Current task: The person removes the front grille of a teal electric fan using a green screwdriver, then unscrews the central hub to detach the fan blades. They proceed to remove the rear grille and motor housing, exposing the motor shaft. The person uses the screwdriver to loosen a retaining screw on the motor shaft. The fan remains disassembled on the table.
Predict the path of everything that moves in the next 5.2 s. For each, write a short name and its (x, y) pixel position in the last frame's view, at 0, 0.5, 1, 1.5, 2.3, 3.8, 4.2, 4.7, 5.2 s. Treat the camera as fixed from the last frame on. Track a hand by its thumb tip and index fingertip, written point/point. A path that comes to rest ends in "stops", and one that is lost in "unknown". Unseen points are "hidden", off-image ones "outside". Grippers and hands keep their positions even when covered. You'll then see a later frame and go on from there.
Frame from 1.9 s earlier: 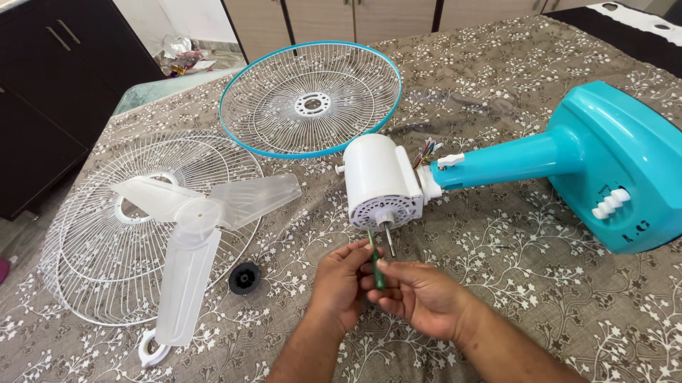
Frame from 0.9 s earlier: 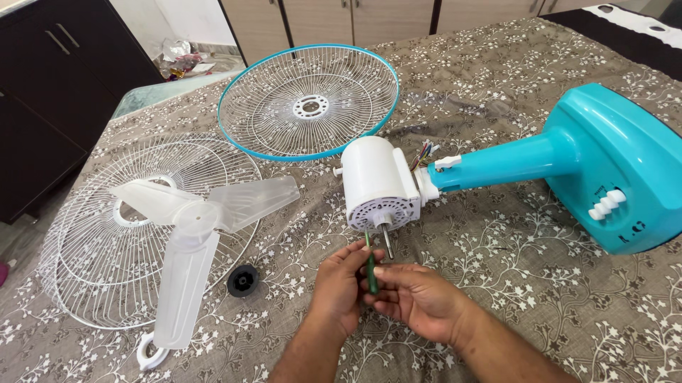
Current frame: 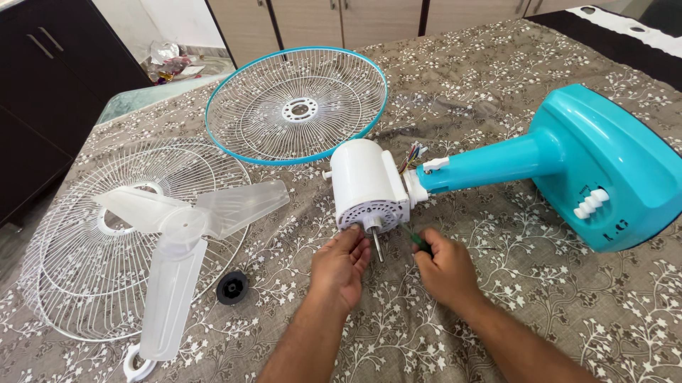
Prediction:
green screwdriver: (417, 239) (412, 242) (411, 242) (412, 243) (410, 244) (417, 243) (413, 237) (405, 240) (394, 245)
left hand: (355, 228)/(359, 232) (350, 229)/(360, 232) (352, 226)/(359, 232) (350, 226)/(359, 231) (349, 229)/(358, 231) (298, 290)/(287, 277) (393, 261)/(332, 197) (397, 266)/(333, 197) (382, 257)/(329, 197)
right hand: (421, 251)/(416, 254) (418, 253)/(415, 255) (418, 255)/(415, 259) (417, 255)/(415, 257) (417, 255)/(414, 257) (413, 254)/(415, 256) (413, 244)/(414, 253) (410, 244)/(408, 250) (399, 243)/(386, 256)

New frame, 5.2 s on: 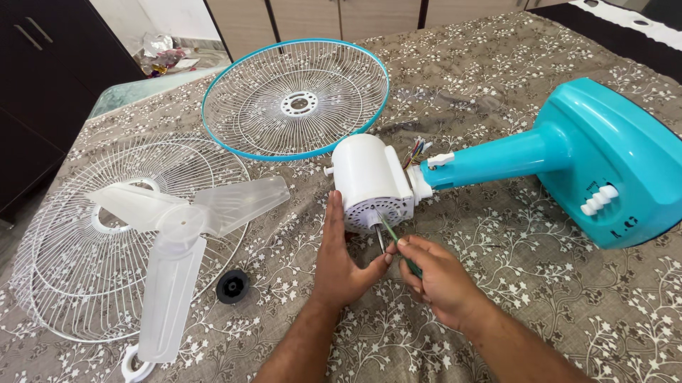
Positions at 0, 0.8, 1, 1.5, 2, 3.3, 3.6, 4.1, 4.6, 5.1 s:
right hand: (404, 242)/(391, 255) (403, 242)/(383, 255) (403, 242)/(383, 255) (402, 244)/(383, 257) (404, 250)/(386, 262) (394, 246)/(395, 254) (397, 250)/(407, 244) (399, 245)/(400, 239) (398, 243)/(411, 250) (406, 241)/(407, 240)

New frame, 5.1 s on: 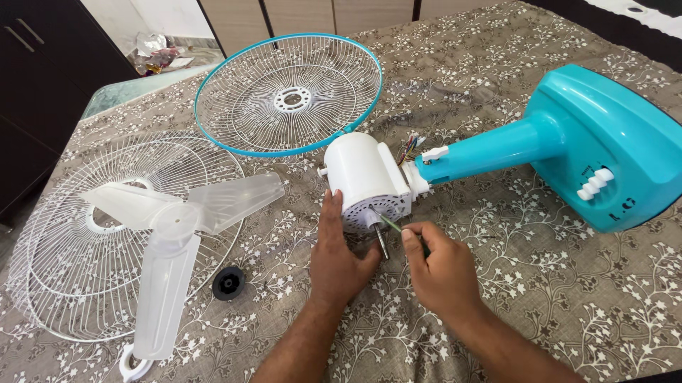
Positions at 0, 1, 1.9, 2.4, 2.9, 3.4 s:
left hand: (376, 246)/(333, 192) (395, 258)/(336, 194) (396, 258)/(337, 195) (394, 259)/(336, 193) (400, 262)/(336, 191) (401, 260)/(337, 192)
right hand: (404, 234)/(405, 234) (397, 231)/(407, 235) (395, 238)/(402, 239) (400, 238)/(411, 227) (407, 252)/(406, 244) (404, 243)/(403, 224)

